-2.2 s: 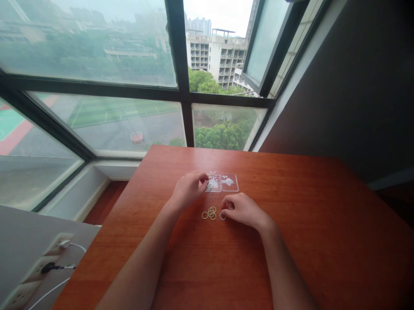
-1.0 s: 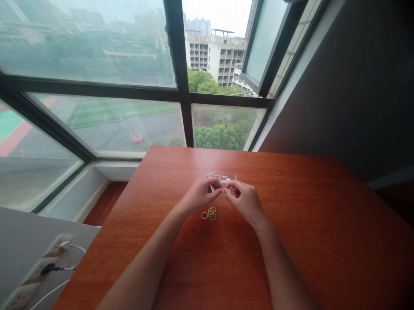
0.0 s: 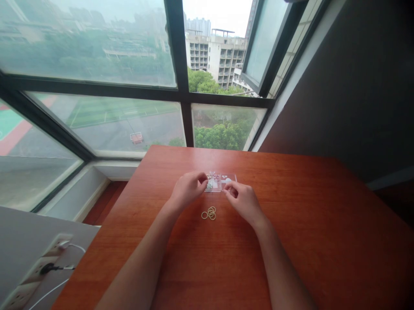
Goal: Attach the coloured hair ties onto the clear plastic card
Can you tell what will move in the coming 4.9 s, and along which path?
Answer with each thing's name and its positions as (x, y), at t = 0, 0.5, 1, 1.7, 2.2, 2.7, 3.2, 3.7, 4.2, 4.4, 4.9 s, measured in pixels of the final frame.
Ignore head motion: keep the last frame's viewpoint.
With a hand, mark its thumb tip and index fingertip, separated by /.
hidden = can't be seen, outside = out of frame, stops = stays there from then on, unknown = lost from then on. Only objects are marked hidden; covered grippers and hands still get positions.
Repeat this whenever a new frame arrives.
yellow hair tie: (211, 213) (211, 213) (214, 208) (216, 206) stops
yellow hair tie: (213, 210) (213, 210) (215, 207) (216, 203) (217, 201) (217, 201) (217, 201) (219, 200) (221, 189) (221, 188) hidden
left hand: (206, 182)/(206, 184) (207, 182)/(207, 185) (207, 182)/(207, 185) (207, 183)/(207, 185) (218, 189)/(219, 191) (212, 186)/(214, 187) (209, 184)/(212, 185) (211, 185)/(213, 187) (220, 190)/(220, 192) (218, 189)/(219, 191) (211, 184)/(213, 184)
right hand: (226, 191)/(226, 194) (215, 213)/(212, 208) (217, 209)/(215, 210) (219, 202)/(217, 207) (226, 188)/(222, 189) (226, 191)/(223, 191) (221, 202)/(220, 202) (221, 201)/(221, 205) (223, 190)/(223, 192) (223, 191)/(223, 191) (224, 195)/(222, 195)

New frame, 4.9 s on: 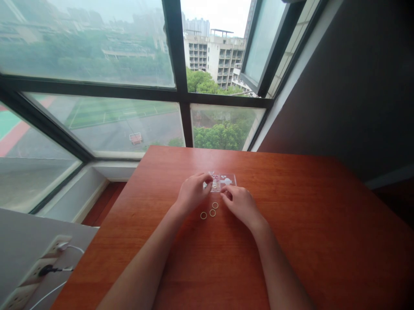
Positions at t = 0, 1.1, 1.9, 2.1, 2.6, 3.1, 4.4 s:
yellow hair tie: (213, 213) (213, 213) (213, 213) (213, 213) (213, 213) (213, 213) (221, 189)
yellow hair tie: (215, 205) (219, 202) (219, 202) (220, 193) (220, 188) hidden hidden
left hand: (210, 184)/(212, 185) (208, 184)/(211, 185) (210, 186)/(212, 186) (216, 189)/(217, 190) (216, 189)/(217, 191) (207, 183)/(209, 183) (218, 190)/(219, 192)
right hand: (224, 195)/(221, 195) (222, 200)/(222, 201) (221, 200)/(222, 201) (224, 193)/(223, 193) (226, 189)/(225, 190) (220, 201)/(218, 203) (225, 189)/(224, 189)

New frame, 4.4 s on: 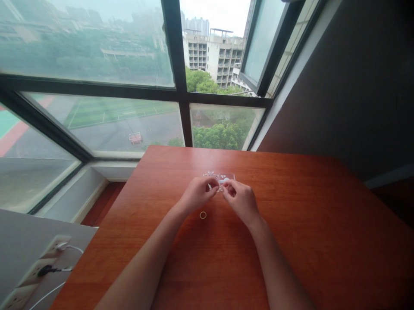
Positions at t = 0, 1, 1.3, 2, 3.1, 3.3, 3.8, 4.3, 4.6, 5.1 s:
yellow hair tie: (203, 215) (203, 215) (203, 215) (203, 215) (217, 198) (221, 189) (221, 188) hidden hidden hidden
yellow hair tie: (221, 189) (221, 201) (222, 189) hidden hidden hidden hidden hidden hidden hidden
left hand: (218, 189)/(219, 191) (212, 186)/(214, 188) (218, 189)/(219, 191) (210, 184)/(212, 184) (206, 181)/(208, 181) (214, 184)/(215, 186) (220, 189)/(220, 191) (212, 185)/(213, 186) (214, 185)/(214, 187) (208, 178)/(207, 177)
right hand: (225, 189)/(223, 189) (224, 199)/(225, 200) (225, 190)/(224, 190) (225, 190)/(223, 190) (219, 196)/(219, 197) (224, 189)/(223, 189) (224, 189)/(223, 189) (227, 188)/(225, 187) (227, 189)/(226, 189) (232, 186)/(230, 186)

